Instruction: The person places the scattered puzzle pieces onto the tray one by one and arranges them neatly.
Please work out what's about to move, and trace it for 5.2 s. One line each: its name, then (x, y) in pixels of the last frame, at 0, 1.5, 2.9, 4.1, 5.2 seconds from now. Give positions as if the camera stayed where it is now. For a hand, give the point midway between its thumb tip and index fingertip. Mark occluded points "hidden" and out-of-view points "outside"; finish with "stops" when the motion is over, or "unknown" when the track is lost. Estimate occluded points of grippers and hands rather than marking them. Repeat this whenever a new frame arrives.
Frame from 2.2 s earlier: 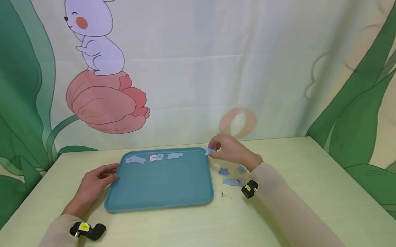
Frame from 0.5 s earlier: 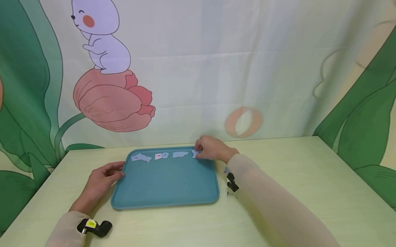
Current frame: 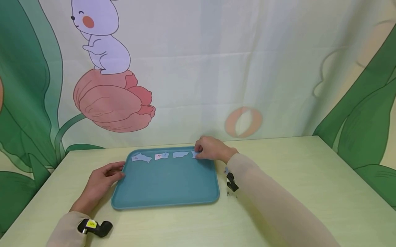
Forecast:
right hand: (196, 153) (228, 152) (228, 167) stops

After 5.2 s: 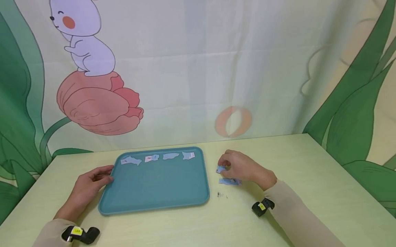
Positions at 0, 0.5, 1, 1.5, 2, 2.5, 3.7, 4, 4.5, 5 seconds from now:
star-shaped blue paper puzzle piece: (221, 169) (213, 165) (184, 162) (157, 160) (140, 164) (130, 170) (123, 173) stops
right hand: (219, 166) (210, 161) (184, 159) (161, 159) (145, 162) (134, 166) (130, 169) (128, 171) (143, 167) (178, 163)

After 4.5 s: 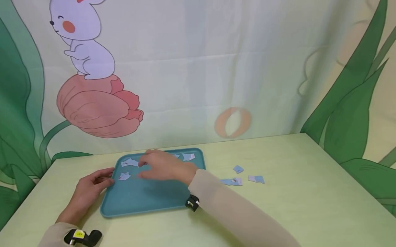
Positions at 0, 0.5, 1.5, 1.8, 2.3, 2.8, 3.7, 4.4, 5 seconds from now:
long blue paper puzzle piece: (232, 182) (232, 182) (232, 182) (232, 182) (232, 182) (228, 181) (225, 177) (222, 170) (207, 164)
right hand: (144, 168) (178, 165) (214, 164) (222, 168) (228, 176) (228, 176) (228, 174) (224, 168) (211, 164)

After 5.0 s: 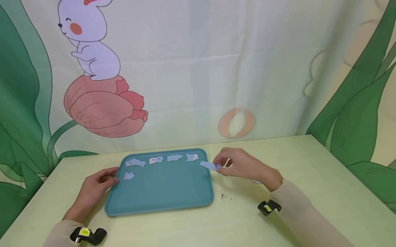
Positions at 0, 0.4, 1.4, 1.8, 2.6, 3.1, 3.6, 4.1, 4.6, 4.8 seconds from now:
long blue paper puzzle piece: (210, 166) (197, 161) (153, 156) (147, 162) (149, 173) stops
right hand: (215, 165) (201, 160) (163, 156) (158, 161) (157, 169) (156, 169) (155, 169) (161, 162) (183, 152) (194, 150)

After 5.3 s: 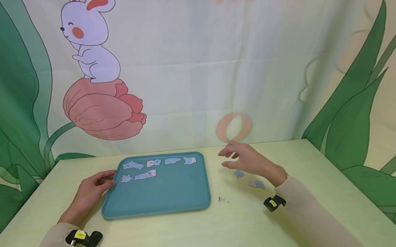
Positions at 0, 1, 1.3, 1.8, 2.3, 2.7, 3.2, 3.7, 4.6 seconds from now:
pink and blue rectangular paper puzzle piece: (256, 184) (256, 184) (256, 184) (255, 183) (254, 183) (254, 182) (250, 180) (239, 174) (196, 162)
right hand: (219, 157) (247, 173) (250, 177) (252, 179) (250, 179) (251, 179) (249, 177) (237, 171) (198, 162)

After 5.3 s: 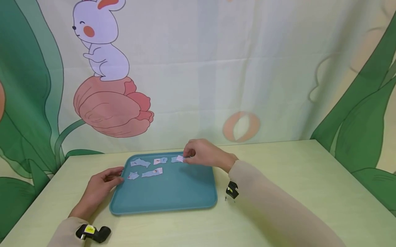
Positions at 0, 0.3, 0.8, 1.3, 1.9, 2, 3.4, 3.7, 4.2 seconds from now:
pink and blue rectangular paper puzzle piece: (182, 159) (176, 160) (171, 166) (172, 169) stops
right hand: (186, 158) (179, 158) (174, 163) (176, 166) (176, 167) (176, 167) (224, 155) (234, 157) (242, 165)

